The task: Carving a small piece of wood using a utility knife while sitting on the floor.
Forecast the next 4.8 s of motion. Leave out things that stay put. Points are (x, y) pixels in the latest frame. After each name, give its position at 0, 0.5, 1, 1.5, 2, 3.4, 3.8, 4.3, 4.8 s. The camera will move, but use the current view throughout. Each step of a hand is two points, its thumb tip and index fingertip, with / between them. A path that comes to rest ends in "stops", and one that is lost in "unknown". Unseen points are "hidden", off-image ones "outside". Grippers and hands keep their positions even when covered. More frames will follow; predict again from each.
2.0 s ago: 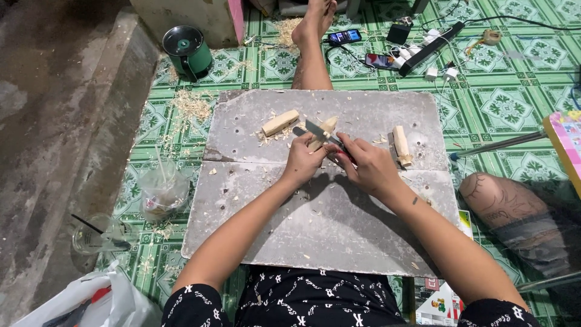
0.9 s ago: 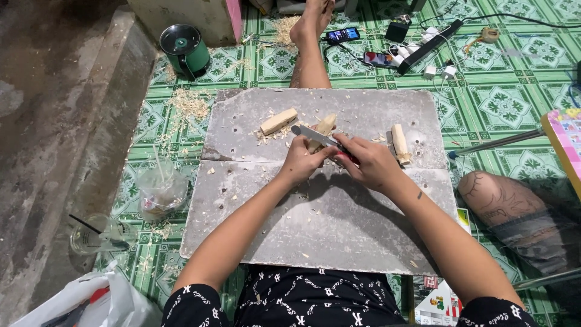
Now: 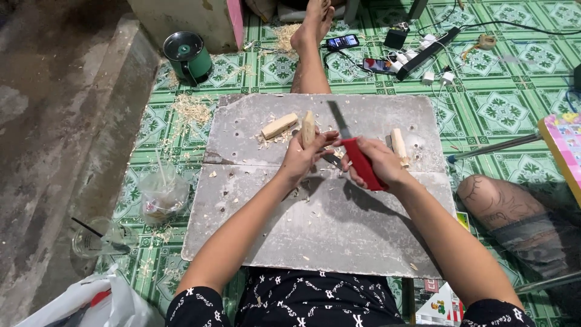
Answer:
tapered light wood piece: (309, 130) (297, 127) (319, 146) (325, 135) stops
red utility knife: (353, 148) (353, 144) (348, 144) (339, 154) (340, 152) (344, 144) (339, 151) stops
left hand: (327, 133)/(320, 131) (322, 133)/(310, 129) (327, 140)/(328, 136) (340, 156)/(336, 130) (340, 156)/(331, 129) (339, 141)/(328, 142) (336, 150)/(328, 119) (340, 152)/(333, 127) (341, 144)/(335, 137)
right hand: (354, 130)/(340, 163) (357, 135)/(339, 141) (340, 150)/(340, 133) (338, 162)/(334, 143) (339, 161)/(335, 141) (341, 154)/(341, 134) (338, 162)/(335, 141) stops

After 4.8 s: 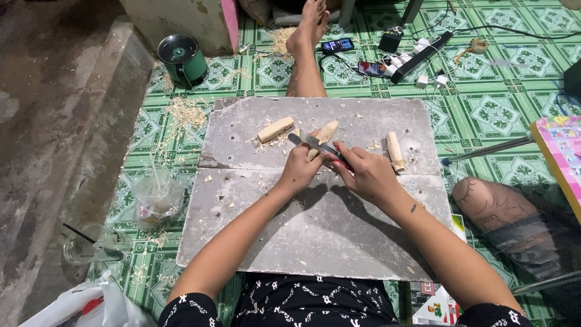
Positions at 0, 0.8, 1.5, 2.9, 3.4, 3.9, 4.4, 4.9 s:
tapered light wood piece: (323, 138) (318, 138) (322, 145) (318, 143) (321, 139) (325, 148) (332, 155) (326, 151)
red utility knife: (339, 155) (345, 144) (337, 160) (336, 158) (341, 150) (345, 153) (350, 151) (350, 149)
left hand: (337, 149)/(331, 143) (320, 143)/(324, 132) (336, 161)/(331, 148) (337, 156)/(327, 153) (339, 147)/(331, 156) (337, 158)/(326, 165) (337, 168)/(335, 145) (332, 158)/(333, 143)
right hand: (336, 165)/(335, 144) (341, 152)/(342, 133) (337, 169)/(334, 152) (334, 168)/(331, 147) (337, 161)/(337, 140) (342, 162)/(342, 144) (341, 159)/(342, 131) (344, 158)/(347, 142)

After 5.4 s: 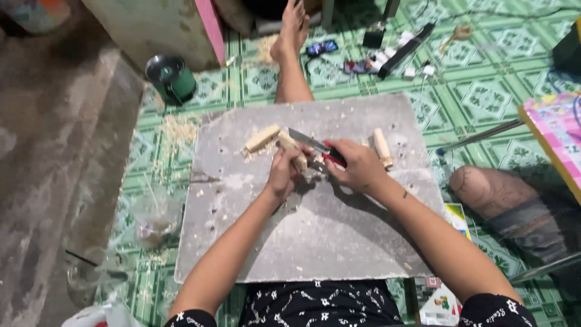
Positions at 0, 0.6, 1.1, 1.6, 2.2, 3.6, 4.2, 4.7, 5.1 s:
tapered light wood piece: (292, 152) (260, 137) (299, 145) (299, 149) (303, 145) (296, 139) (303, 141) (303, 144) (314, 151)
red utility knife: (329, 151) (329, 148) (324, 152) (326, 149) (318, 160) (333, 138) (332, 144) (329, 144) (328, 154)
left hand: (299, 150)/(304, 149) (282, 127)/(271, 134) (314, 165)/(309, 134) (304, 158)/(309, 129) (310, 164)/(311, 134) (319, 147)/(304, 134) (308, 151)/(301, 130) (311, 152)/(306, 137) (321, 159)/(316, 146)
right hand: (325, 162)/(324, 144) (327, 156)/(323, 136) (324, 161)/(317, 139) (325, 158)/(320, 135) (317, 169)/(310, 147) (328, 146)/(332, 126) (328, 152)/(328, 132) (326, 153)/(323, 133) (312, 160)/(317, 154)

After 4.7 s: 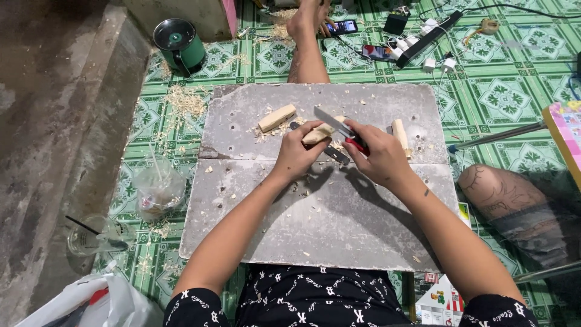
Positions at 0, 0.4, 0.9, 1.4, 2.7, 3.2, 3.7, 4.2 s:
tapered light wood piece: (321, 133) (331, 141) (326, 134) (323, 130) (329, 120) (321, 116) (317, 120) (317, 130)
red utility knife: (350, 134) (347, 146) (344, 148) (352, 133) (350, 131) (365, 130) (367, 130) (344, 143)
left hand: (329, 142)/(325, 126) (338, 150)/(334, 136) (332, 146)/(327, 129) (328, 138)/(328, 122) (332, 132)/(328, 119) (319, 125)/(321, 111) (313, 123)/(309, 123) (317, 126)/(330, 110)
right hand: (345, 143)/(344, 123) (330, 150)/(336, 144) (336, 153)/(339, 146) (347, 144)/(352, 127) (344, 139)/(348, 118) (368, 120)/(350, 121) (363, 129)/(354, 125) (342, 151)/(339, 129)

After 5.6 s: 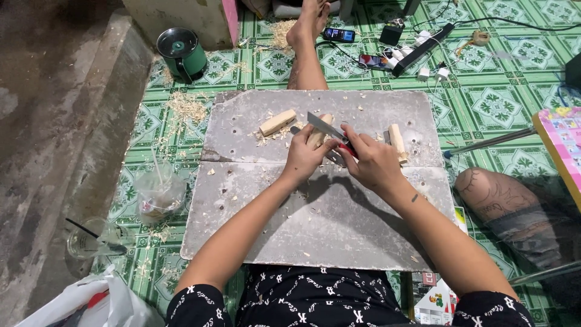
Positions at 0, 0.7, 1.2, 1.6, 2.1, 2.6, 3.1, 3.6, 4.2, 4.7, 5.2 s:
red utility knife: (344, 141) (342, 145) (339, 149) (341, 148) (343, 143) (355, 133) (346, 140) (334, 153) (337, 147) (341, 141) (338, 148)
left hand: (341, 139)/(328, 115) (342, 143)/(332, 121) (339, 150)/(328, 113) (339, 150)/(328, 117) (339, 140)/(330, 134) (324, 133)/(318, 116) (325, 138)/(326, 130) (335, 151)/(331, 130) (339, 145)/(335, 124) (339, 140)/(326, 140) (339, 147)/(337, 128)
right hand: (342, 150)/(340, 127) (339, 155)/(337, 132) (337, 158)/(335, 135) (339, 157)/(335, 135) (340, 153)/(340, 130) (344, 142)/(350, 120) (346, 153)/(341, 127) (334, 162)/(329, 139) (337, 158)/(333, 135) (340, 153)/(340, 129) (338, 159)/(332, 136)

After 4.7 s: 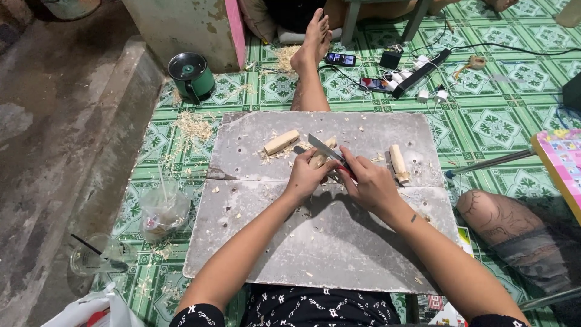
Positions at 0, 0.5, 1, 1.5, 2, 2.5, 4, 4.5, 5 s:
red utility knife: (342, 161) (339, 168) (340, 166) (341, 160) (353, 149) (352, 165) (341, 170) stops
left hand: (340, 160)/(328, 159) (340, 167)/(338, 148) (342, 165)/(336, 144) (347, 156)/(335, 156) (325, 154)/(330, 148) (329, 163)/(330, 154) (339, 172)/(333, 151) (342, 164)/(330, 157) (336, 168)/(334, 143)
right hand: (341, 172)/(340, 150) (340, 178)/(333, 156) (342, 176)/(336, 154) (341, 173)/(339, 152) (348, 162)/(348, 141) (352, 159)/(339, 170) (341, 180)/(336, 160) (343, 175)/(339, 157) (340, 179)/(335, 159)

